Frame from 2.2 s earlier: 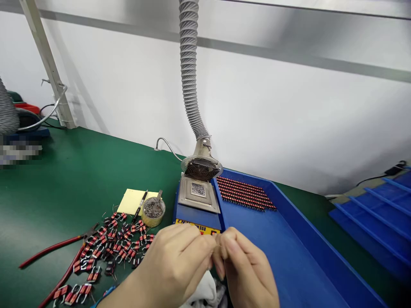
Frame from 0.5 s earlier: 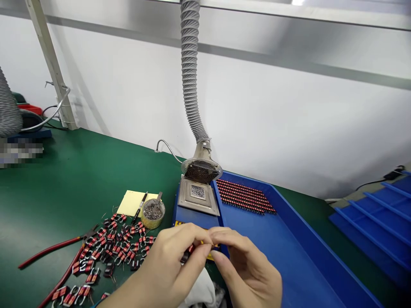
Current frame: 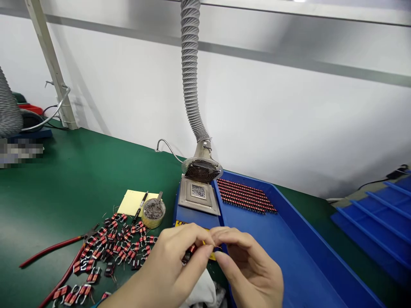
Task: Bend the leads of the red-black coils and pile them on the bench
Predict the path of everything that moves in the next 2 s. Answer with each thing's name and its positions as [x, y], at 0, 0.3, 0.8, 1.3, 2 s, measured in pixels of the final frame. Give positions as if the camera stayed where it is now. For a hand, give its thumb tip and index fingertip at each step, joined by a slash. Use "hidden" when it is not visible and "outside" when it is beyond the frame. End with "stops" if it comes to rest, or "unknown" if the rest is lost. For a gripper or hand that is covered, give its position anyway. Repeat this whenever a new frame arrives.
red-black coil: [189, 252] [190, 250] [190, 246] [189, 226] [182, 240]
left hand: [208, 239]/[213, 257] [206, 243]/[215, 256] [209, 241]/[210, 260] [205, 235]/[205, 206] [179, 199]/[178, 208]
right hand: [218, 246]/[216, 246] [216, 240]/[209, 256] [211, 248]/[212, 251] [220, 233]/[218, 246] [188, 237]/[188, 231]

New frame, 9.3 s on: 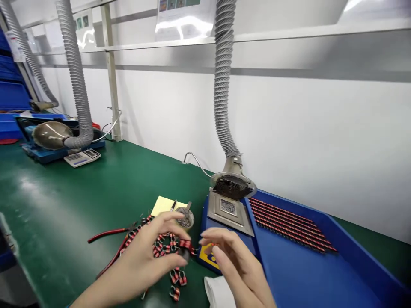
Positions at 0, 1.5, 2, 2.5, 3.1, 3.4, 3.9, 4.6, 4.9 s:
red-black coil: [185, 246] [232, 238] [240, 247] [240, 250] [241, 253] [240, 253] [224, 239] [219, 239] [230, 247]
left hand: [176, 254]/[181, 219] [212, 203]/[209, 207] [256, 257]/[251, 222] [257, 266]/[255, 228] [254, 267]/[254, 230] [254, 266]/[251, 231] [244, 241]/[245, 250] [241, 239]/[242, 250] [240, 243]/[246, 258]
right hand: [214, 247]/[207, 241] [238, 240]/[240, 238] [260, 242]/[245, 234] [274, 244]/[263, 247] [251, 241]/[245, 252] [252, 240]/[247, 257] [246, 243]/[244, 249] [243, 250]/[243, 263] [251, 255]/[243, 249]

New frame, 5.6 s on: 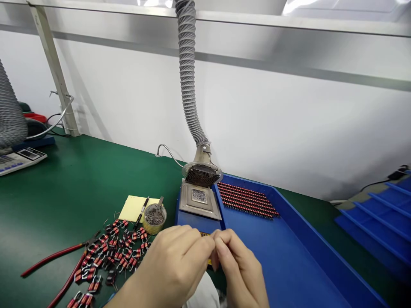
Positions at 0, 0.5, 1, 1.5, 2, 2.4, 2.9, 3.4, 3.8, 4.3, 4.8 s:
red-black coil: [193, 247] [193, 248] [193, 252] [192, 256] [192, 256] [192, 256] [192, 254] [192, 253] [192, 251] [193, 229] [191, 243]
left hand: [207, 245]/[211, 260] [204, 239]/[213, 255] [204, 240]/[213, 252] [207, 244]/[216, 259] [207, 245]/[216, 259] [207, 243]/[216, 257] [205, 250]/[216, 264] [205, 249]/[217, 260] [213, 246]/[213, 262] [206, 234]/[205, 209] [202, 221]/[199, 226]
right hand: [215, 235]/[213, 262] [214, 246]/[210, 244] [227, 245]/[224, 245] [219, 250]/[214, 253] [219, 251]/[213, 251] [221, 247]/[219, 248] [231, 240]/[228, 275] [224, 234]/[221, 266] [218, 251]/[217, 259] [220, 236]/[218, 246] [196, 236]/[197, 232]

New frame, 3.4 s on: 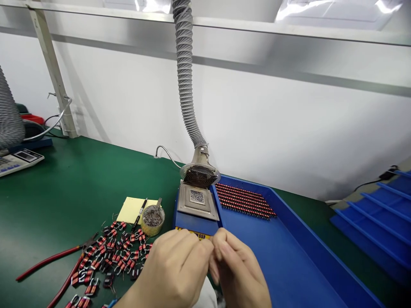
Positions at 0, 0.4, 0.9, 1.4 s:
red-black coil: [189, 252] [189, 250] [189, 229] [188, 242]
left hand: [202, 248]/[213, 258] [209, 245]/[209, 260] [202, 233]/[202, 209] [198, 221]/[196, 226]
right hand: [220, 233]/[217, 265] [214, 250]/[212, 257] [216, 236]/[214, 246] [192, 235]/[194, 232]

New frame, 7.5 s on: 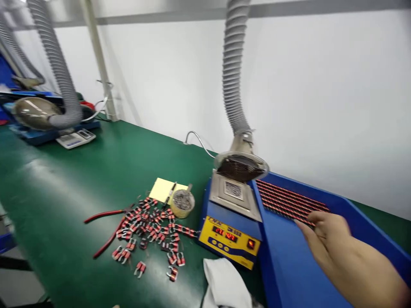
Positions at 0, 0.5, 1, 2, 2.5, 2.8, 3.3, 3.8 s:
red-black coil: [118, 253] [118, 253] [137, 237] [249, 244] [236, 243] [234, 244] [249, 242] [252, 264]

